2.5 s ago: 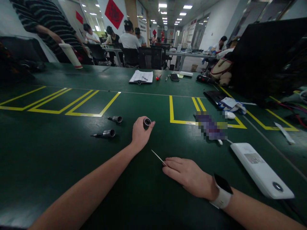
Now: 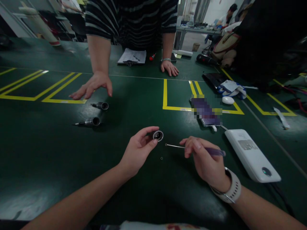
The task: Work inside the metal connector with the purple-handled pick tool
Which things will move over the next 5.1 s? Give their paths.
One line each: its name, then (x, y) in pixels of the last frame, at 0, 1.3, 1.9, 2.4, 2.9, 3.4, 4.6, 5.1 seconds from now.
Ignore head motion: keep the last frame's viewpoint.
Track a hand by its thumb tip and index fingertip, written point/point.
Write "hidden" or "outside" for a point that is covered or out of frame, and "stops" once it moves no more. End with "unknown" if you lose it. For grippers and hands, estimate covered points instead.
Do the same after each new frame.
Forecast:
cylindrical metal connector: (158, 135) (155, 141) (140, 131) (139, 132) (145, 135) (156, 146) (148, 135) (153, 139)
purple-handled pick tool: (201, 150) (190, 176) (168, 162) (162, 168) (172, 168) (182, 162) (175, 165) (180, 170)
left hand: (158, 140)/(159, 129) (157, 141)/(158, 136) (145, 130)/(142, 123) (143, 130)/(141, 123) (149, 134)/(148, 127) (160, 145)/(160, 139) (149, 134)/(150, 127) (155, 140)/(156, 130)
right hand: (194, 143)/(188, 156) (178, 172)/(171, 173) (158, 162)/(154, 168) (150, 167)/(149, 177) (161, 165)/(159, 174) (171, 158)/(168, 165) (165, 158)/(162, 167) (171, 166)/(161, 163)

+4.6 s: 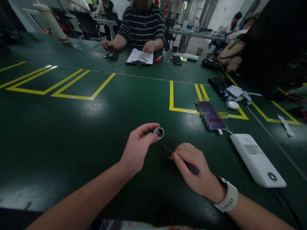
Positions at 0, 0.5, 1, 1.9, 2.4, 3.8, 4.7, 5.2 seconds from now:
cylindrical metal connector: (158, 133) (163, 137) (164, 141) (159, 135) (158, 132) (161, 134) (166, 139) (169, 144)
purple-handled pick tool: (185, 164) (192, 168) (190, 169) (211, 160) (194, 150) (191, 157) (193, 178) (193, 179)
left hand: (160, 132)/(161, 126) (165, 138)/(166, 129) (165, 139)/(168, 133) (161, 134)/(162, 127) (161, 133)/(159, 125) (164, 135)/(163, 127) (167, 140)/(169, 131) (168, 143)/(174, 138)
right hand: (175, 156)/(172, 165) (182, 164)/(173, 160) (180, 163)/(172, 160) (197, 149)/(192, 166) (183, 141)/(185, 157) (179, 149)/(180, 166) (184, 171)/(179, 175) (180, 169)/(177, 173)

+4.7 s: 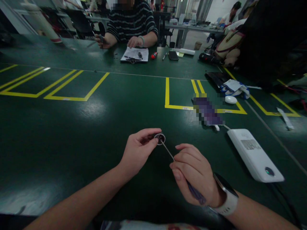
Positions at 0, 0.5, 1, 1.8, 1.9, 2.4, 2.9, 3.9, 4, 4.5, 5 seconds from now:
cylindrical metal connector: (159, 139) (162, 144) (161, 145) (147, 117) (144, 115) (142, 116) (142, 118) (144, 120) (145, 121) (145, 121) (145, 123)
purple-handled pick tool: (185, 178) (185, 179) (183, 179) (177, 133) (174, 125) (162, 123) (161, 125) (165, 127) (166, 127) (159, 120) (158, 122)
left hand: (160, 139)/(162, 131) (161, 143)/(167, 138) (161, 142)/(167, 139) (156, 122)/(149, 116) (154, 117)/(146, 113) (150, 117)/(145, 118) (151, 117)/(144, 119) (153, 120)/(147, 121) (153, 120)/(147, 122) (151, 119)/(147, 122) (148, 122)/(148, 123)
right hand: (176, 172)/(170, 175) (173, 169)/(169, 173) (172, 169)/(166, 174) (163, 131)/(166, 133) (162, 122)/(164, 125) (159, 122)/(156, 124) (158, 124)/(153, 125) (159, 125)/(154, 126) (159, 125)/(156, 127) (164, 119)/(162, 122) (164, 121)/(161, 125)

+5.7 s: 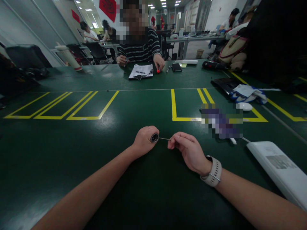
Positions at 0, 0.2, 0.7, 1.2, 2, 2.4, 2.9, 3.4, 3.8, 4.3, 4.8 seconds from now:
right hand: (174, 135)/(172, 143) (175, 135)/(173, 142) (173, 137)/(171, 145) (173, 139)/(168, 147) (174, 139)/(169, 148) (174, 139)/(170, 148) (174, 137)/(172, 145) (172, 141)/(167, 149) (175, 135)/(173, 142) (174, 136)/(173, 143) (174, 136)/(171, 144)

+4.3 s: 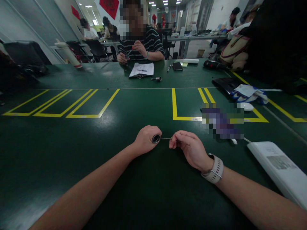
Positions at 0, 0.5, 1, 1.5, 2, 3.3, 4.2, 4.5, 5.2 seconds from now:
cylindrical metal connector: (156, 139) (156, 138) (155, 137) (155, 138) (154, 137) (153, 131) (153, 135) (155, 137) (157, 140)
purple-handled pick tool: (169, 139) (168, 139) (169, 138) (168, 138) (167, 140) (182, 153) (180, 146) (177, 150) (170, 140)
left hand: (159, 138)/(159, 140) (160, 137)/(160, 139) (161, 136)/(159, 138) (162, 137)/(158, 139) (163, 137)/(157, 139) (161, 131)/(155, 129) (164, 135)/(157, 137) (164, 136)/(158, 138) (165, 138)/(159, 141)
right hand: (175, 135)/(174, 142) (175, 135)/(172, 143) (176, 135)/(174, 143) (174, 135)/(173, 142) (173, 137)/(170, 145) (185, 162)/(175, 162) (173, 142)/(168, 145) (169, 148)/(162, 148) (176, 137)/(172, 142)

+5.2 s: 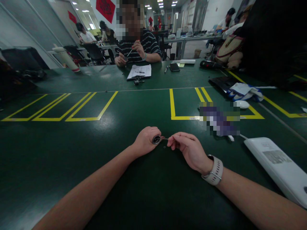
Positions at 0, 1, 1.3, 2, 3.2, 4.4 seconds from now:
purple-handled pick tool: (168, 139) (179, 144) (170, 141) (179, 141) (178, 141) (168, 137)
left hand: (163, 138)/(158, 141) (161, 136)/(157, 139) (162, 137)/(157, 140) (160, 135)/(157, 138) (160, 136)/(159, 135) (157, 136)/(158, 139)
right hand: (174, 136)/(170, 141) (171, 141)/(168, 147) (172, 138)/(169, 144) (175, 138)/(173, 144) (172, 139)/(166, 141) (175, 135)/(171, 139)

